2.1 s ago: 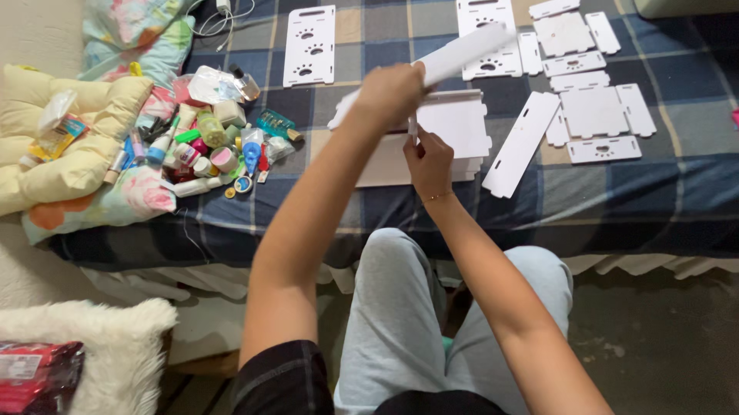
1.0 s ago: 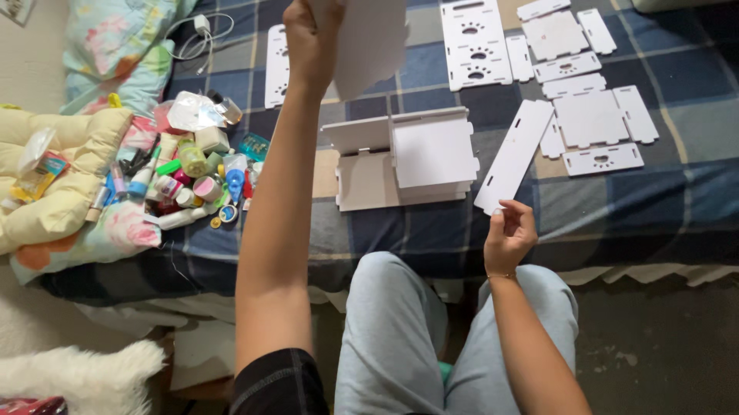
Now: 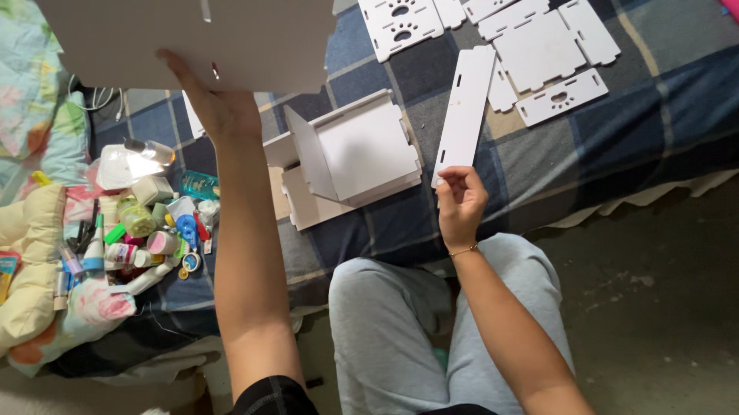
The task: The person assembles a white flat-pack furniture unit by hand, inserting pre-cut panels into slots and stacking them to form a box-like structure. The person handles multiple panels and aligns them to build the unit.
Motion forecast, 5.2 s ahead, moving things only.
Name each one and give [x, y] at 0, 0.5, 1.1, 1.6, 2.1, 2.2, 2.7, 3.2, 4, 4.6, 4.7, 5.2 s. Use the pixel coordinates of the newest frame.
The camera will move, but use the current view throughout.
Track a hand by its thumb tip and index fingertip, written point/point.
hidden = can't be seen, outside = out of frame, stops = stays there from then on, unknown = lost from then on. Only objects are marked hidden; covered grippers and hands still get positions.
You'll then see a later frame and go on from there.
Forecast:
wide white panel with two middle slots: [196, 35] [199, 58] [204, 223] [268, 272] [253, 258] stops
partly assembled white organizer frame: [339, 159] [339, 159] [339, 159] [339, 159] [339, 159] [339, 159] [339, 134] [351, 150] [343, 167] [364, 191] [362, 193] [360, 199]
left hand: [166, 67]/[177, 34] [182, 102]/[196, 61] [201, 245]/[207, 214] [250, 263]/[245, 263] [309, 240]/[319, 237] [360, 224]/[363, 221] [362, 197]/[360, 192] [356, 196]/[361, 190] [358, 209]/[361, 198] [358, 195]/[351, 184] stops
right hand: [441, 180]/[442, 176] [445, 179]/[447, 176] [461, 191]/[461, 191] [467, 197]/[469, 195] [430, 66]/[420, 62] [382, 46]/[370, 45] [318, 106]/[330, 110] [325, 119]/[358, 132] [306, 159]/[314, 142] [368, 119]/[377, 111] [368, 119]/[374, 116] [373, 124]/[376, 116]

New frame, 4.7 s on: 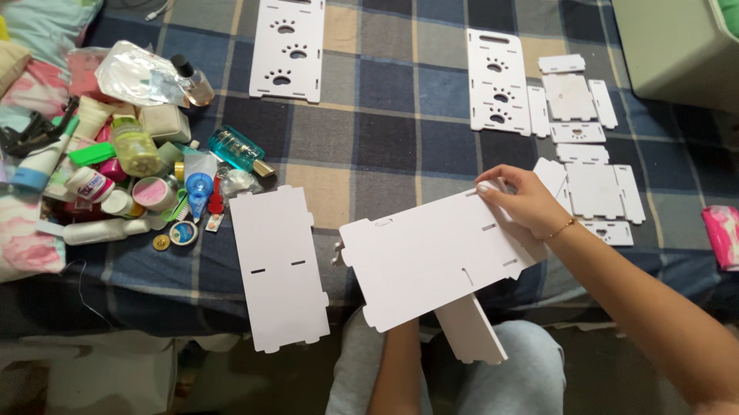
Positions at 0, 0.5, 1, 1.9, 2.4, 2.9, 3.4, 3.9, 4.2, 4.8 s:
partly assembled white organizer frame: [439, 254] [435, 259] [432, 261] [423, 249] [419, 239] [417, 243] [417, 249] [437, 272] [434, 262] [431, 251]
left hand: [412, 246]/[402, 229] [418, 248]/[408, 231] [421, 239]/[411, 222] [386, 236]/[377, 221] [403, 277]/[402, 267] [404, 264]/[403, 262] [406, 266]/[399, 255] [446, 301]/[415, 240] [438, 304]/[413, 225] [444, 296]/[442, 212]
right hand: [480, 190]/[478, 188] [478, 196]/[479, 189] [461, 213]/[456, 199] [425, 240]/[424, 209] [427, 260]/[435, 209] [426, 262]/[449, 203] [430, 262]/[463, 206] [456, 263]/[473, 227] [453, 266]/[475, 226] [448, 262]/[476, 200]

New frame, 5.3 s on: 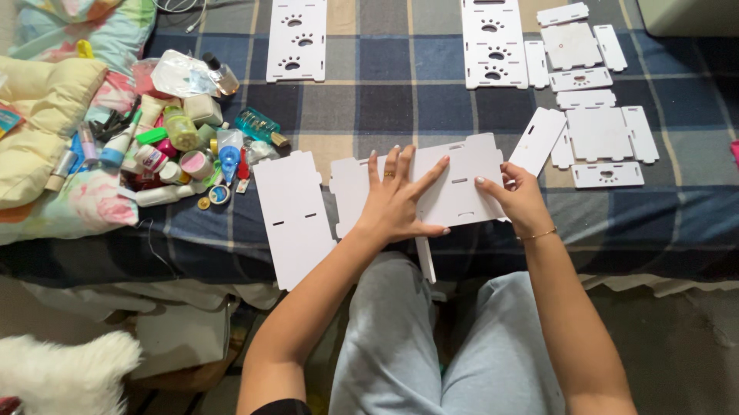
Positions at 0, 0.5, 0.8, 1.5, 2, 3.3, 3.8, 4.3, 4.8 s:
left hand: [443, 236]/[448, 161] [446, 233]/[451, 158] [444, 235]/[452, 160] [446, 231]/[460, 169] [451, 233]/[464, 171] [435, 209]/[434, 177] [411, 218]/[405, 167] [412, 221]/[405, 171] [383, 237]/[336, 184]
right hand: [482, 181]/[482, 173] [481, 176]/[474, 175] [481, 175]/[479, 172] [476, 174]/[467, 175] [477, 172]/[475, 166] [438, 165]/[433, 151] [430, 171]/[430, 148] [451, 205]/[454, 168] [448, 204]/[449, 178]

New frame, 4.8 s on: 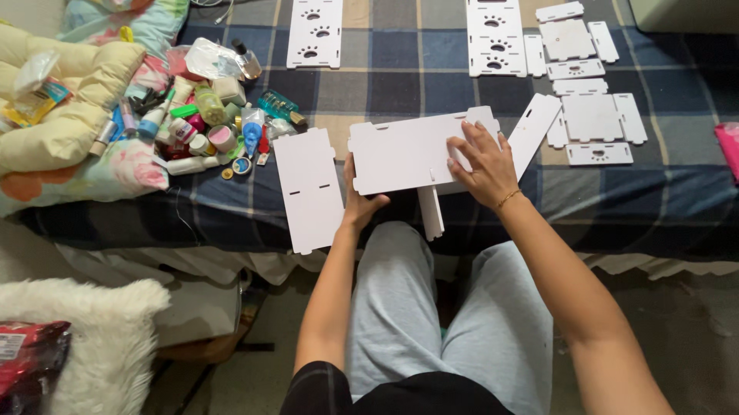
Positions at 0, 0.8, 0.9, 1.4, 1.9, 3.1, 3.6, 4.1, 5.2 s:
partly assembled white organizer frame: [424, 154] [431, 140] [429, 138] [433, 133] [425, 125] [420, 98] stops
long narrow white slotted panel: [530, 136] [530, 136] [530, 136] [530, 136] [530, 136] [530, 136] [536, 131] [569, 91] [442, 38]
left hand: [392, 194]/[351, 150] [415, 175]/[427, 179] [420, 175]/[435, 174] [425, 170]/[435, 163] [417, 162]/[436, 166] [425, 173]/[431, 170] [429, 177]/[435, 176] stops
right hand: [450, 161]/[451, 140] [452, 122]/[450, 113] [452, 121]/[450, 113] [453, 95]/[450, 100] [446, 93]/[454, 102] [543, 204]/[544, 197] [508, 181]/[507, 185] [516, 178]/[515, 175] [557, 44]/[549, 47]

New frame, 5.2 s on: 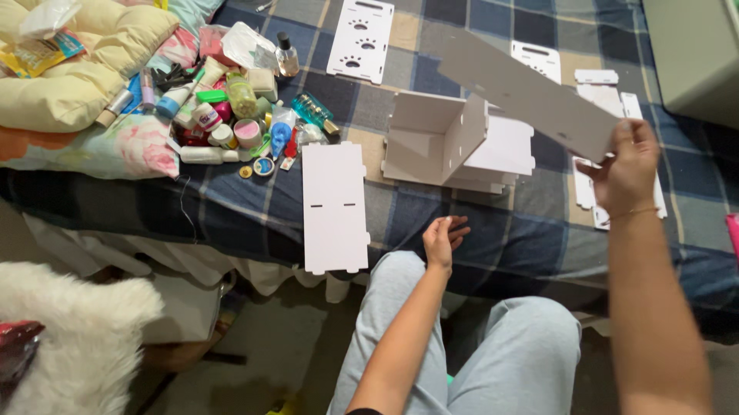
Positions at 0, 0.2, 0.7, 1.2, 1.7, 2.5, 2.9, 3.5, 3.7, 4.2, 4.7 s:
long narrow white slotted panel: [525, 95] [538, 74] [484, 79] [500, 88] [537, 157] [502, 244] [501, 240] [503, 240] [503, 238] [499, 235] [484, 233]
left hand: [447, 218]/[456, 219] [448, 218]/[459, 220] [449, 214]/[459, 218] [448, 214]/[459, 217] [447, 215]/[458, 210] [422, 217]/[428, 202] [416, 214]/[428, 202] [417, 215]/[430, 206] [414, 215]/[428, 212] [412, 214]/[427, 214] [395, 234]/[378, 213]
right hand: [623, 122]/[613, 123] [630, 93]/[618, 95] [573, 91]/[558, 95] [576, 136]/[570, 141] [579, 213]/[575, 209] [539, 255]/[538, 250] [539, 256]/[536, 249] stops

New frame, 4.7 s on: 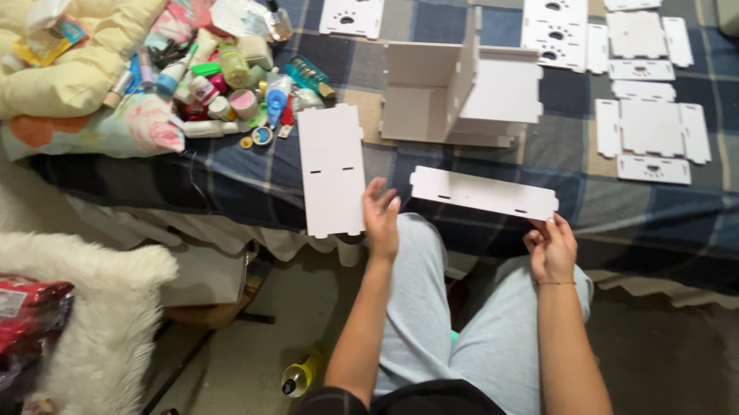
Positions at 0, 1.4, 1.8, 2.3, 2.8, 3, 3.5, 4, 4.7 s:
wide white panel with two middle slots: [333, 171] [346, 124] [373, 84] [339, 110] [369, 157] [387, 168] [408, 184] [415, 183] [434, 183]
long narrow white slotted panel: [484, 194] [476, 176] [490, 183] [503, 192] [515, 198] stops
left hand: [393, 200]/[377, 180] [338, 182]/[330, 177] [359, 144]/[351, 140] [368, 182]/[354, 165] [429, 216]/[405, 188] [440, 226]/[419, 197] [454, 238]/[443, 215] [455, 242]/[449, 221] [460, 250]/[456, 231]
right hand: [550, 220]/[549, 212] [528, 217]/[527, 213] [521, 221]/[519, 217] [516, 227]/[515, 225] [516, 228]/[520, 225] [523, 225]/[525, 224] [516, 234]/[512, 228] [482, 248]/[478, 238] [501, 240]/[499, 228]

